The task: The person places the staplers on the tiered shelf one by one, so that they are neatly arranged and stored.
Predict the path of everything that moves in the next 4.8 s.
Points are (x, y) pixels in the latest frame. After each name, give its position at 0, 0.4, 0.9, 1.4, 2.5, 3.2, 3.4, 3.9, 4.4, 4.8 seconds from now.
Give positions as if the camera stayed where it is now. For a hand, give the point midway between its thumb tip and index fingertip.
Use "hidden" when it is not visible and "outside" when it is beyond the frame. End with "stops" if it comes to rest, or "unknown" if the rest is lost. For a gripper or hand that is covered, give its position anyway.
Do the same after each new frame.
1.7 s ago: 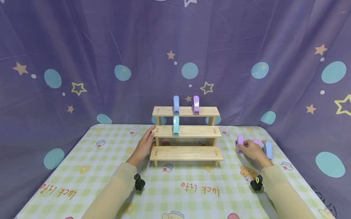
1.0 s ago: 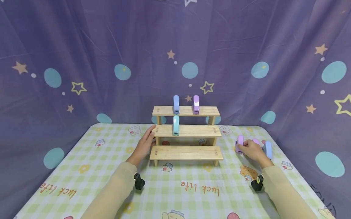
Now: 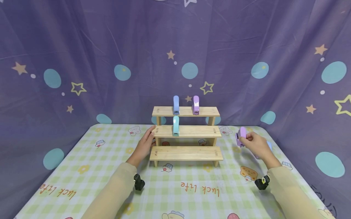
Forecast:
purple mini stapler: (241, 136) (240, 132) (235, 128) (225, 127) (201, 127) (197, 127) stops
right hand: (238, 138) (237, 134) (232, 131) (222, 131) (199, 129) (194, 130) stops

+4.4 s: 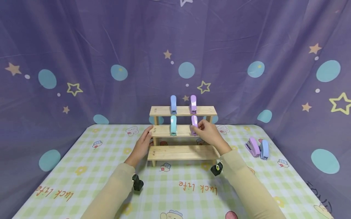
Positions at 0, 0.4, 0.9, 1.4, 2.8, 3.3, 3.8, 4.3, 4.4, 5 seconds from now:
right hand: (191, 128) (190, 127) (191, 128) (199, 127) (250, 137) (254, 143) (250, 146) (248, 148) (248, 149) (246, 153)

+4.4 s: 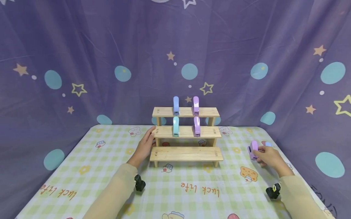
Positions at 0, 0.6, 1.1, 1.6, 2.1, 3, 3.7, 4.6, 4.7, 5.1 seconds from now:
purple mini stapler: (254, 150) (252, 152) (250, 150) (242, 145) (228, 147) (199, 150) (181, 149) (176, 149) stops
right hand: (251, 151) (249, 155) (248, 151) (240, 147) (226, 148) (199, 152) (180, 151) (174, 152) stops

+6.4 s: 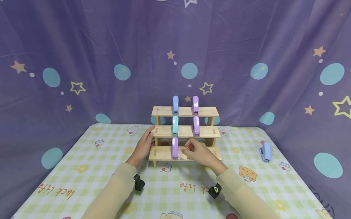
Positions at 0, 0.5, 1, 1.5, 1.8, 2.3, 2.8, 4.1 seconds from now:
right hand: (180, 149) (193, 148) (214, 144) (241, 141) (256, 142) (265, 148) stops

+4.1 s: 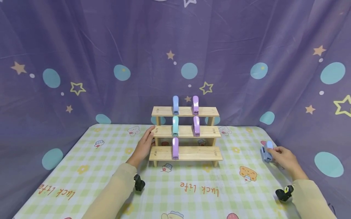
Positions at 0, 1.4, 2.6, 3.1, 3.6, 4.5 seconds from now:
blue mini stapler: (268, 151) (241, 145) (206, 149) (199, 149) stops
right hand: (266, 150) (238, 144) (203, 149) (196, 149) stops

